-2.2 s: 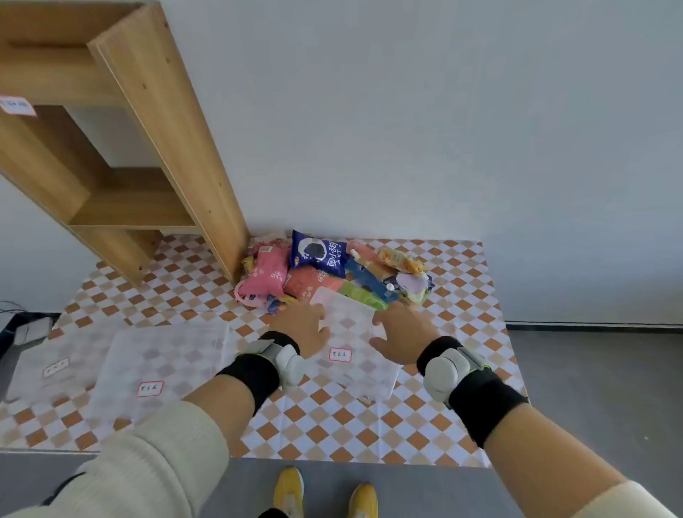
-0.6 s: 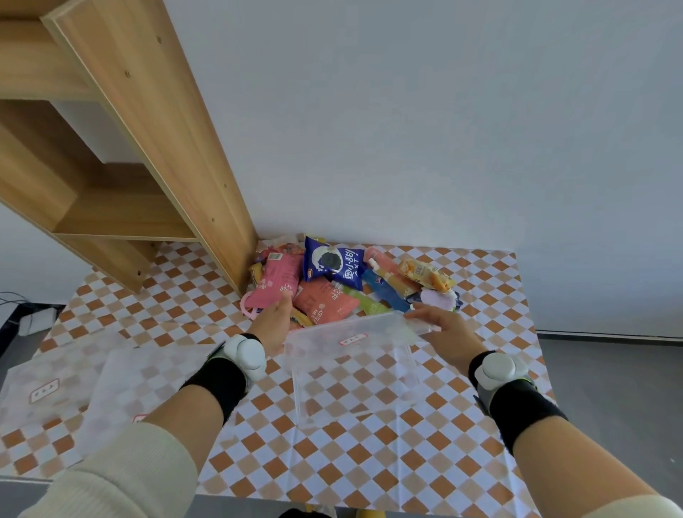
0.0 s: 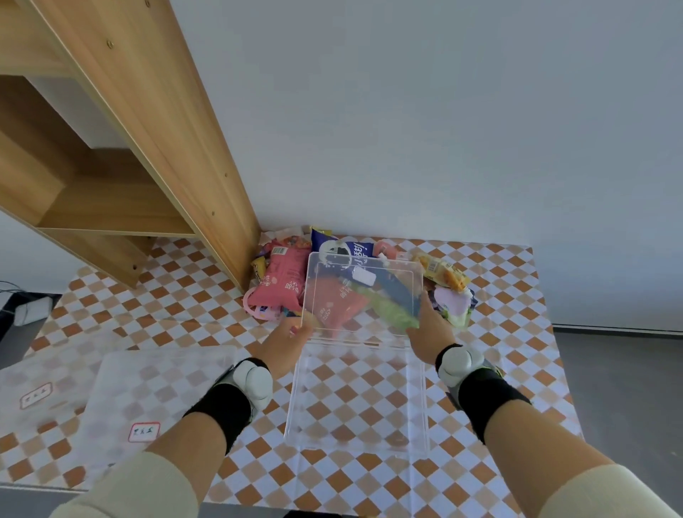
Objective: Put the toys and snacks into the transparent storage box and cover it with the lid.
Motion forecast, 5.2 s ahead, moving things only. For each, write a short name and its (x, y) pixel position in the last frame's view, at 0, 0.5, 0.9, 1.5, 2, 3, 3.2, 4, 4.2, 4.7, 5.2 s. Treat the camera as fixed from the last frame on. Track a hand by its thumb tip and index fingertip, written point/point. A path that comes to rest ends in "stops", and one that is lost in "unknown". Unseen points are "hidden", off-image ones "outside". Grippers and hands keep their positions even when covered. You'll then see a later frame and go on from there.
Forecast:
purple and pale green spouted pouch: (452, 303) (452, 303) (452, 303) (452, 303) (464, 303) (393, 338) (364, 373) (337, 398) (338, 393) (341, 416) (341, 416)
yellow spouted snack pouch: (442, 273) (442, 273) (442, 273) (438, 261) (440, 261) (439, 310) (400, 342) (367, 397) (367, 396) (372, 418) (372, 418)
pink and orange tube pouches: (395, 260) (395, 260) (395, 260) (395, 260) (395, 260) (395, 260) (395, 260) (395, 260) (395, 260) (395, 260) (416, 272)
left hand: (312, 322)/(308, 328) (332, 305)/(324, 297) (427, 293)/(418, 281) (470, 296)/(445, 280) (457, 297)/(448, 279) (389, 324)/(367, 304) (360, 355)/(336, 326) (321, 401)/(328, 383) (327, 410)/(321, 379) (371, 339)/(365, 341) (419, 286)/(416, 293)
right hand: (412, 326)/(415, 288) (437, 318)/(437, 315) (470, 303)/(477, 298) (446, 261)/(457, 253) (453, 266)/(455, 254) (453, 325)/(452, 298) (415, 353)/(415, 324) (376, 410)/(379, 401) (375, 418)/(370, 406) (435, 327)/(430, 328) (434, 296)/(442, 280)

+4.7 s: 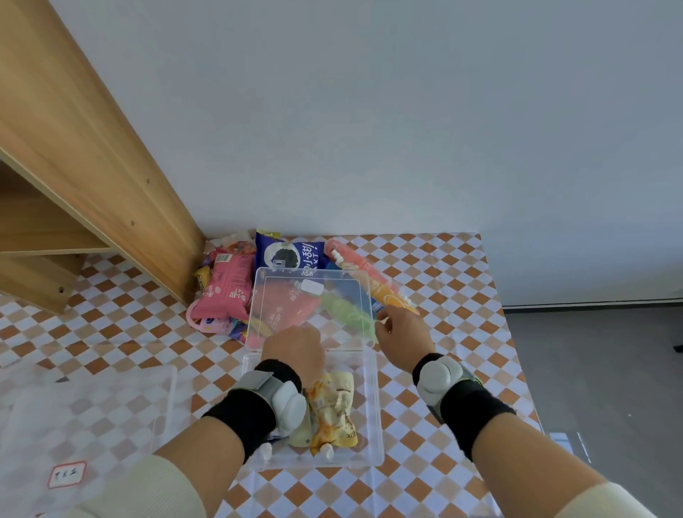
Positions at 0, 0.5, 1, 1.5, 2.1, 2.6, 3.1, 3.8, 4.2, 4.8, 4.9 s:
pink and orange tube pouches: (368, 278) (366, 268) (369, 264) (403, 253) (303, 351) (318, 399) (317, 402) (330, 417) stops
blue and green tube pouches: (350, 308) (350, 308) (350, 308) (350, 308) (350, 308) (350, 308) (350, 308) (350, 308) (349, 299) (406, 281) (407, 277)
left hand: (318, 342)/(313, 344) (365, 282)/(362, 289) (363, 279)/(362, 280) (351, 282)/(350, 272) (295, 379)/(276, 324) (265, 411)/(274, 401) (303, 390)/(268, 412) (340, 312)/(333, 288) (341, 303)/(335, 282) (347, 316)/(340, 293) (347, 321)/(339, 295)
right hand: (383, 322)/(378, 324) (385, 290)/(393, 273) (374, 283)/(389, 276) (411, 275)/(420, 265) (324, 372)/(328, 361) (314, 399)/(332, 365) (336, 385)/(329, 370) (372, 332)/(384, 296) (360, 316)/(364, 286) (406, 313)/(423, 294) (405, 312)/(423, 290)

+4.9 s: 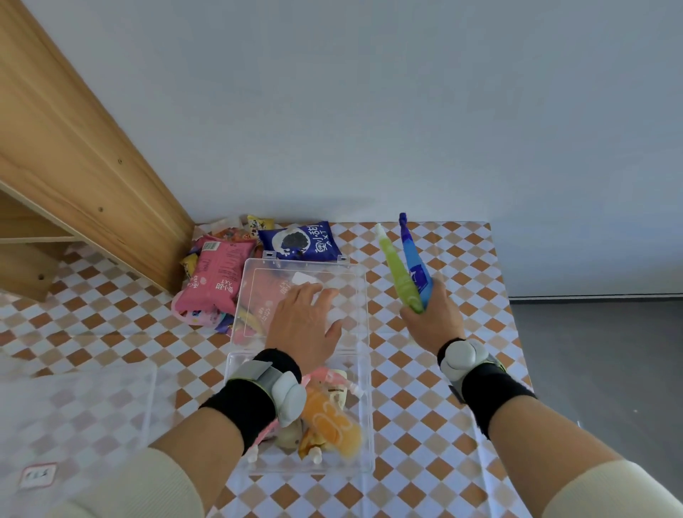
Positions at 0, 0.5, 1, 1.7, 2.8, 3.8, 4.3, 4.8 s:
blue and green tube pouches: (408, 271) (319, 353) (293, 390) (288, 392) (299, 403) stops
left hand: (339, 319)/(332, 290) (295, 375)/(272, 304) (256, 406)/(246, 375) (231, 403)/(236, 395) (249, 382)/(227, 355) (210, 356)/(230, 362) (240, 452)/(228, 453) (197, 425)/(208, 412)
right hand: (404, 309)/(425, 285) (340, 387)/(332, 338) (321, 410)/(311, 360) (309, 396)/(316, 357) (321, 420)/(338, 405) (381, 334)/(358, 345) (367, 358)/(358, 359) (352, 410)/(370, 366)

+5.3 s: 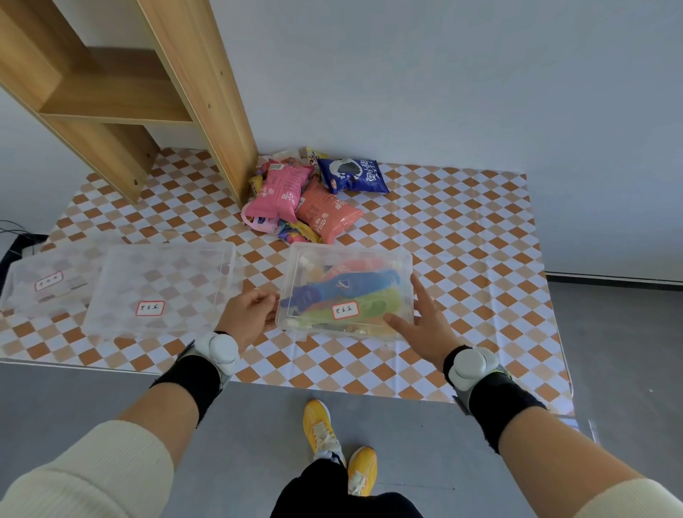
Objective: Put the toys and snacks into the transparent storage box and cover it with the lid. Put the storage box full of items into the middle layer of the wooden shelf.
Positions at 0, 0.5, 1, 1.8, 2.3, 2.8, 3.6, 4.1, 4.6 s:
clear lidded storage box: (346, 290) (348, 294) (348, 293) (348, 294) (270, 262) (56, 166) (58, 90) (102, 55) (104, 44)
blue and green tube pouches: (348, 296) (348, 296) (348, 296) (348, 296) (273, 250) (69, 153) (65, 83) (101, 51) (100, 34)
left hand: (275, 301)/(280, 299) (302, 318)/(289, 283) (317, 342)/(292, 282) (309, 332)/(301, 292) (227, 291)/(209, 248) outside outside (33, 73)/(31, 39) (47, 70)/(25, 16)
right hand: (384, 314)/(410, 274) (370, 342)/(398, 284) (372, 343)/(397, 285) (376, 334)/(397, 286) (288, 288)/(318, 234) (13, 183)/(101, 124) (33, 96)/(81, 63) (120, 84)/(105, 35) (120, 82)/(107, 15)

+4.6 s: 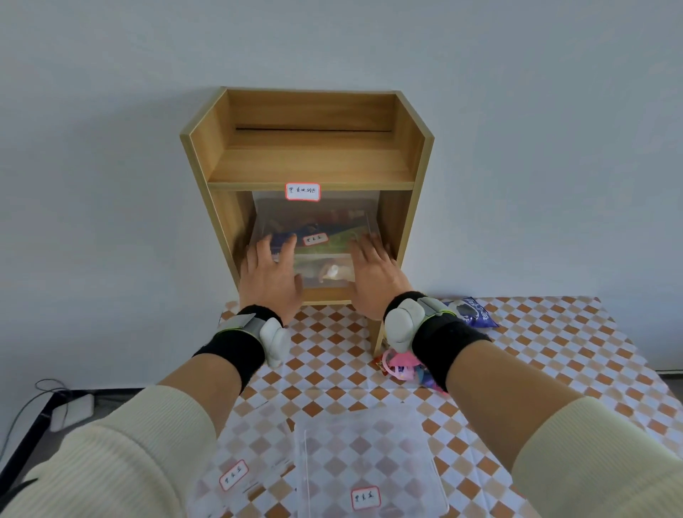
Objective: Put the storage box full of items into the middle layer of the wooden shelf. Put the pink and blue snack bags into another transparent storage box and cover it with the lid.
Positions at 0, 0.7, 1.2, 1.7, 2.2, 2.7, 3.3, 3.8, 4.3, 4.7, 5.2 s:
clear lidded storage box: (316, 246) (322, 260) stops
clear lidded storage box: (367, 468) (359, 469) (428, 446) (546, 408) (579, 386) (578, 375) (579, 376) (572, 375) stops
pink snack bag: (415, 337) (415, 337) (415, 337) (415, 337) (415, 337) (415, 337) (415, 337) (415, 337) (414, 326) (419, 315) (500, 318)
salmon-pink snack bag: (462, 353) (462, 353) (462, 353) (462, 353) (462, 353) (462, 353) (462, 353) (462, 353) (448, 343) (460, 331) (560, 319)
left hand: (297, 276)/(291, 241) (323, 461)/(299, 427) (403, 448)/(378, 406) (530, 415)/(501, 381) (572, 387)/(530, 364) (513, 372)/(518, 373) (551, 397)/(527, 368) (485, 346)/(475, 341) (436, 339)/(415, 316) (439, 328)/(419, 301) (531, 327)/(506, 297)
right hand: (355, 281)/(353, 235) (386, 469)/(407, 417) (464, 454)/(482, 405) (583, 415)/(594, 376) (615, 385)/(623, 369) (645, 368)/(626, 354) (605, 329)/(615, 316) (534, 314)/(540, 294) (456, 361)/(451, 335) (460, 340)/(456, 315) (567, 333)/(565, 303)

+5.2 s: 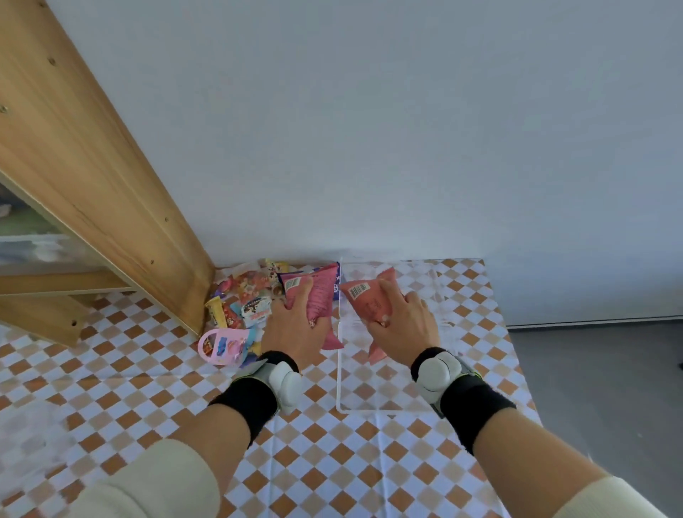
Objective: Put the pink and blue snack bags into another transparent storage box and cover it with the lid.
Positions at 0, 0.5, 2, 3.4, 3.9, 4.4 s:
clear lidded storage box: (386, 363) (386, 363) (386, 363) (386, 363) (386, 363) (401, 368)
pink snack bag: (313, 299) (374, 357) (368, 403) stops
salmon-pink snack bag: (371, 302) (423, 350) (424, 410) stops
dark blue snack bag: (333, 278) (333, 278) (325, 280) (395, 363) (397, 370) (397, 370)
left hand: (327, 314)/(308, 276) (392, 384)/(380, 343) (325, 296)/(317, 265) (401, 387)/(394, 341) (365, 301)/(342, 294) (332, 265)/(345, 276)
right hand: (371, 319)/(382, 282) (420, 378)/(419, 357) (344, 321)/(357, 310) (405, 383)/(407, 350) (437, 320)/(452, 309) (482, 289)/(476, 291)

